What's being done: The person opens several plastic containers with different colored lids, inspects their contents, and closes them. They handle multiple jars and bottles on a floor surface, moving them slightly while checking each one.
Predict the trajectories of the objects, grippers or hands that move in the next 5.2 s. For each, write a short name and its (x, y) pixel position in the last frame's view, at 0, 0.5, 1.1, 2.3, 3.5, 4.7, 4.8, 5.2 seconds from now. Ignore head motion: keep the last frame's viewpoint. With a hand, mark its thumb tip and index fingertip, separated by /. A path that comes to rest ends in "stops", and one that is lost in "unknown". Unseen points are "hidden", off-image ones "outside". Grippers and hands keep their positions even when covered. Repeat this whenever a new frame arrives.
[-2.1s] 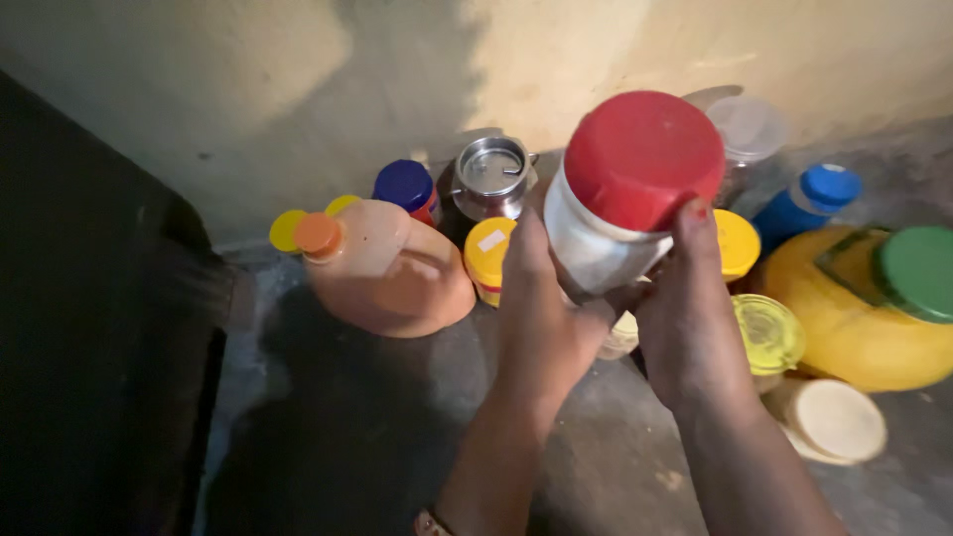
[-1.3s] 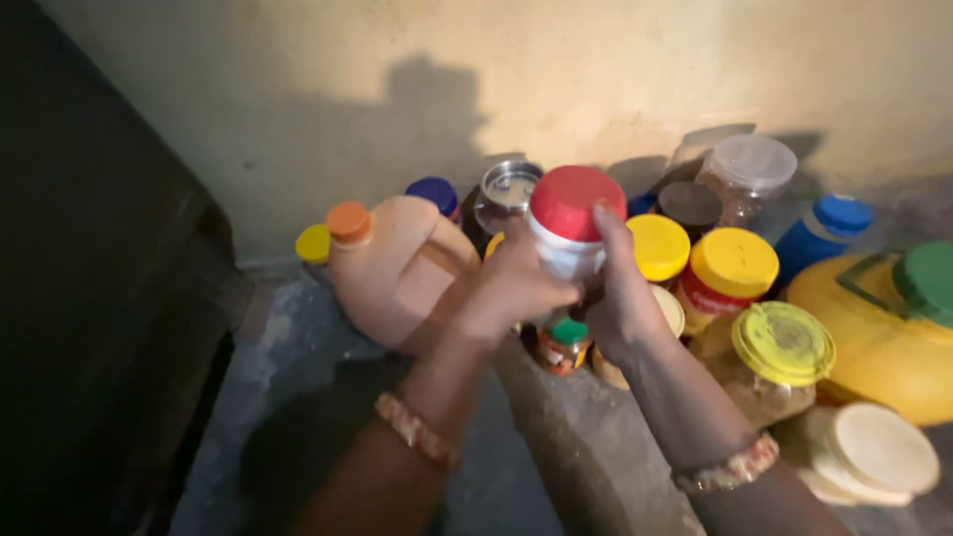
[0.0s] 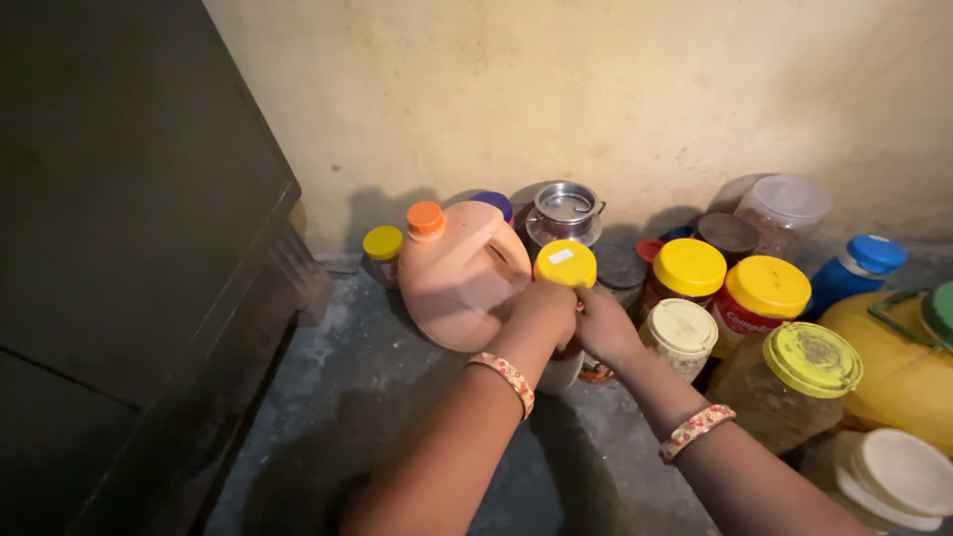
white plastic jar: (558, 372) (551, 372) hidden (550, 366) (586, 330) stops
red screw lid: (566, 342) (559, 336) hidden (568, 322) (621, 271) (632, 309) stops
left hand: (554, 346)/(561, 316) (583, 262)/(572, 235) (608, 217)/(621, 223) (551, 325)/(561, 291) (618, 354)/(582, 268) (597, 373)/(602, 284) (597, 372)/(601, 281) (590, 370)/(600, 283)
right hand: (563, 312)/(564, 291) (595, 264)/(600, 251) (631, 238)/(587, 233) (555, 354)/(568, 301) (600, 273)/(632, 252) (618, 322)/(631, 288) (620, 337)/(629, 273) (620, 317)/(637, 291)

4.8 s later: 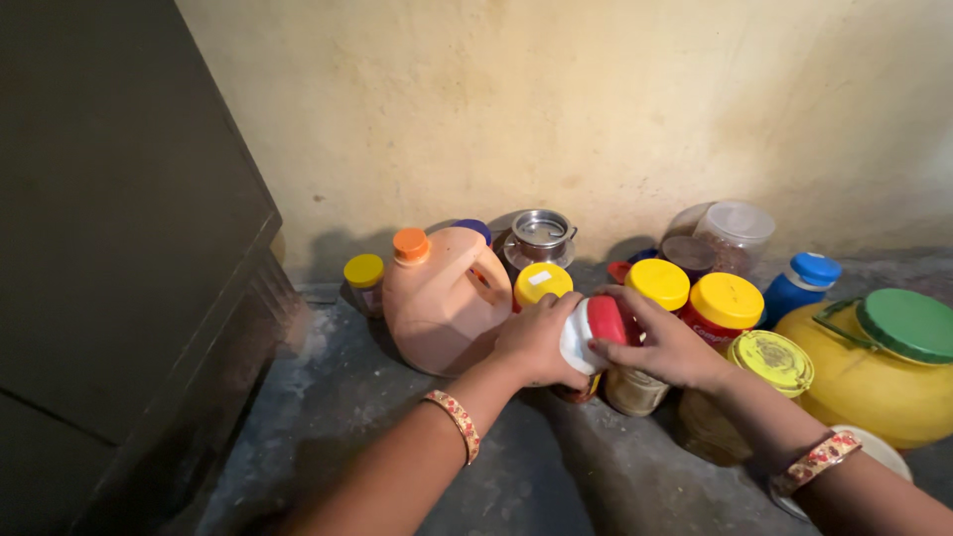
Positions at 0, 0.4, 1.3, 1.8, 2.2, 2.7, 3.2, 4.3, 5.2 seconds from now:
white plastic jar: (573, 341) (571, 341) (564, 314) (547, 286) (536, 300) (542, 291) (563, 284) (563, 273) (548, 279)
red screw lid: (608, 325) (607, 331) (626, 333) (617, 341) (606, 344) (606, 342) (620, 339) (656, 295) (635, 283)
left hand: (581, 386)/(579, 300) (574, 384)/(578, 302) (562, 357)/(568, 273) (553, 330)/(593, 262) (541, 341)/(579, 277) (552, 327)/(587, 268) (563, 330)/(600, 264) (586, 305)/(535, 234) (578, 308)/(519, 249)
right hand: (600, 350)/(604, 291) (598, 332)/(611, 308) (663, 307)/(619, 307) (648, 314)/(607, 316) (634, 319)/(593, 320) (635, 319)/(593, 320) (650, 316)/(610, 312) (699, 281)/(650, 270) (679, 256)/(623, 259)

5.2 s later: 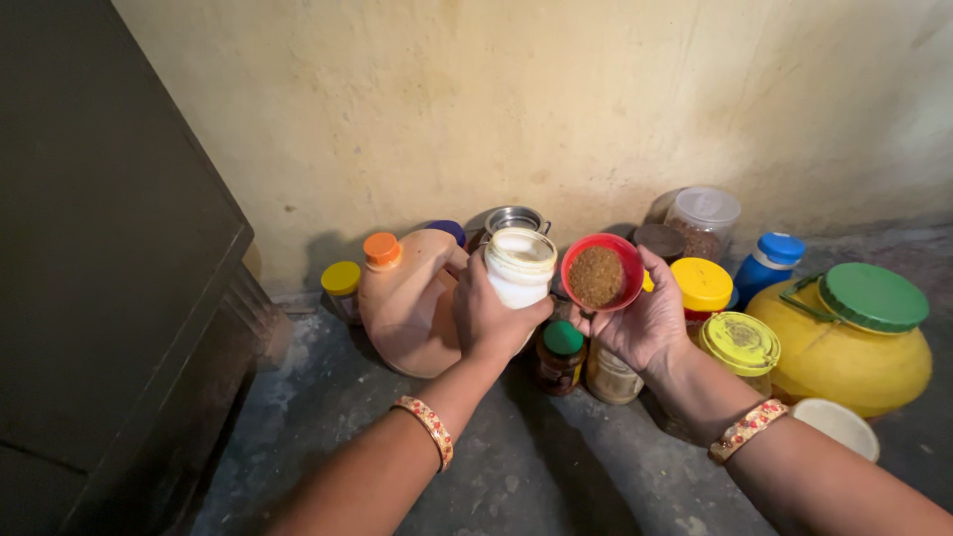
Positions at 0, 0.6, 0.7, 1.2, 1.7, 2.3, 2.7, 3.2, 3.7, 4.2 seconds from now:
white plastic jar: (517, 274) (508, 286) (503, 290) (483, 283) (496, 289) (534, 311) (546, 310) stops
red screw lid: (602, 272) (587, 274) (579, 270) (526, 273) (556, 273) (598, 257) (585, 253) (575, 247) (567, 247) (560, 259)
left hand: (548, 301)/(486, 246) (541, 304)/(484, 261) (537, 307)/(480, 265) (514, 288)/(473, 271) (531, 310)/(458, 265) (557, 341)/(512, 272) (569, 340)/(531, 270) (574, 336)/(535, 262) stops
right hand: (642, 244)/(588, 250) (631, 247)/(574, 256) (624, 244)/(568, 252) (570, 243)/(517, 251) (602, 245)/(548, 257) (647, 237)/(591, 238) (633, 231)/(587, 228) (606, 232)/(576, 220) (566, 257)/(563, 219) (551, 274)/(555, 228)

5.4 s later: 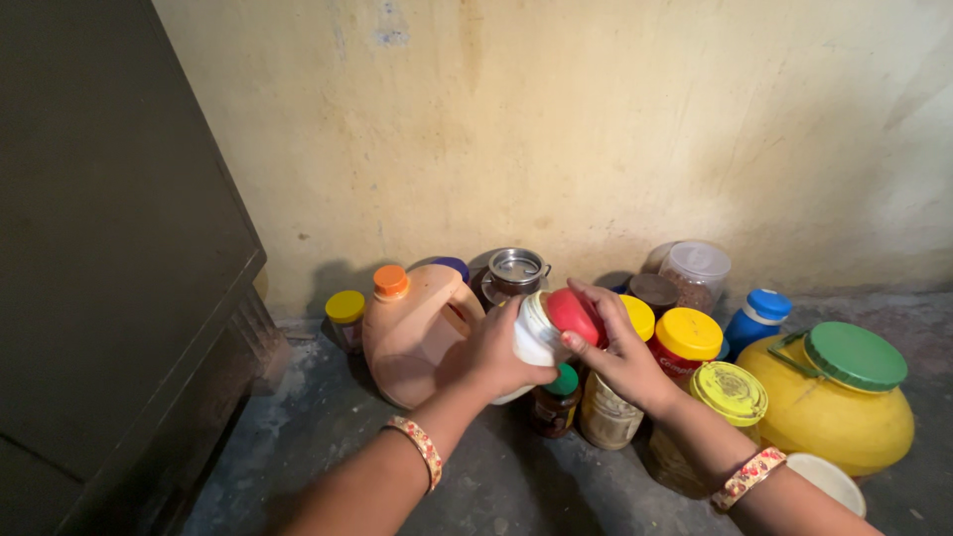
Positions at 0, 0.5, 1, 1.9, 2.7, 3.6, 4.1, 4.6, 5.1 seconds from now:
white plastic jar: (535, 338) (532, 345) (537, 340) (538, 350) (529, 363) (511, 434) (510, 444) (501, 447) (485, 442)
red screw lid: (575, 317) (569, 336) (573, 324) (570, 335) (545, 337) (506, 381) (502, 396) (497, 403) (493, 402)
left hand: (557, 371)/(534, 297) (544, 387)/(536, 306) (548, 380)/(542, 295) (555, 386)/(536, 299) (543, 398)/(522, 317) (514, 430)/(503, 364) (506, 443)/(501, 383) (491, 447)/(496, 391) (494, 444)/(492, 360)
right hand: (566, 336)/(571, 286) (561, 368)/(552, 310) (570, 352)/(562, 293) (561, 336)/(569, 304) (537, 343)/(549, 301) (497, 406)/(509, 360) (492, 426)/(498, 377) (495, 422)/(511, 384) (503, 406)/(494, 381)

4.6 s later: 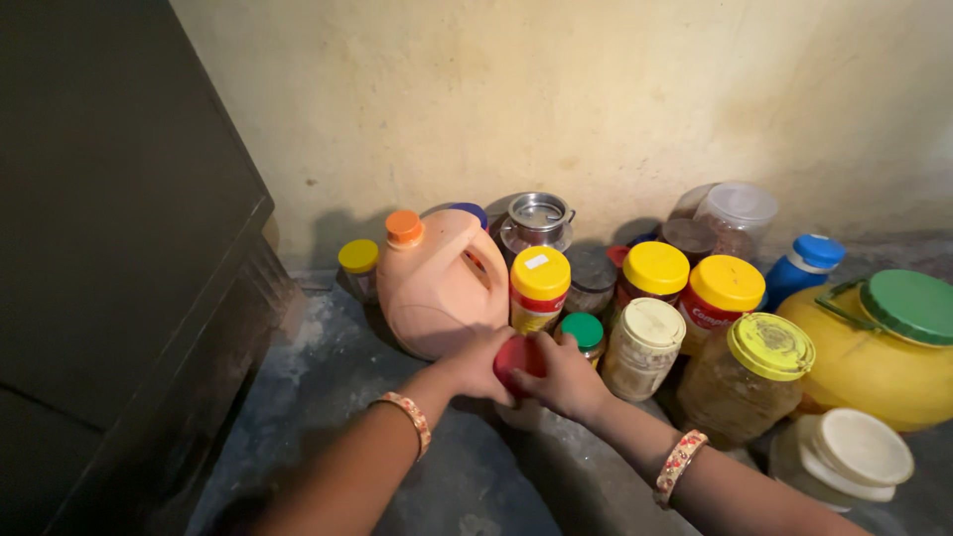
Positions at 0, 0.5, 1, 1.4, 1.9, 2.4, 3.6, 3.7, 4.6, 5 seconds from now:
small glass pickle jar: (587, 356) (579, 358) (571, 361) (571, 359) (583, 328) (595, 313) (568, 272) (575, 268) (629, 271) (616, 255)
small green lid: (581, 331) (581, 331) (575, 326) (571, 334) (601, 280) (615, 258) (612, 259) (625, 258) (663, 268) (656, 266)
left hand: (511, 405)/(516, 347) (513, 402)/(511, 315) (566, 351)/(576, 280) (563, 364)/(563, 318) (597, 343)/(579, 281) (621, 314)/(601, 248) (564, 305)/(558, 230) (573, 302)/(563, 224) (634, 305)/(600, 210) (629, 290)/(584, 199)
right hand: (515, 380)/(532, 340) (523, 363)/(513, 337) (574, 341)/(568, 296) (567, 365)/(572, 316) (581, 294)/(613, 256) (582, 262)/(626, 245) (598, 283)/(599, 235) (623, 266)/(620, 225) (678, 240)/(646, 234) (682, 239)/(648, 231)

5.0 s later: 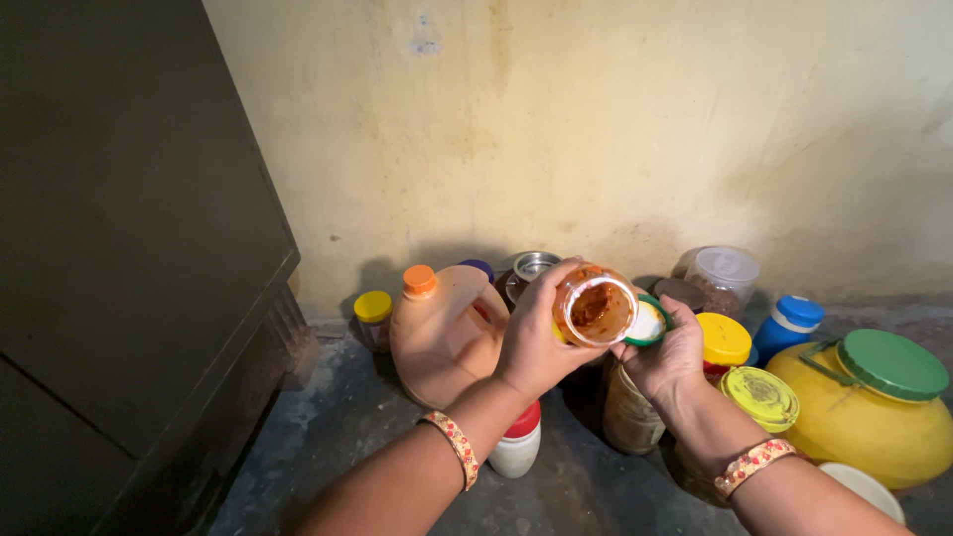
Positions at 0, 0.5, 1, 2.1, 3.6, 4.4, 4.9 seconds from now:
small glass pickle jar: (594, 307) (579, 305) (573, 309) (574, 299) (605, 316) (574, 305) (561, 315)
small green lid: (643, 320) (637, 317) (634, 305) (638, 304) (658, 305) (630, 292) (595, 308)
left hand: (614, 339)/(574, 261) (608, 330)/(556, 268) (592, 334)/(553, 269) (595, 329)/(554, 260) (617, 350)/(584, 273) (578, 343)/(560, 267) (568, 354)/(563, 275)
right hand: (665, 297)/(634, 289) (663, 293)/(632, 288) (663, 284)/(627, 265) (665, 280)/(630, 265) (678, 281)/(637, 269) (650, 275)/(623, 253) (586, 328)/(588, 276)

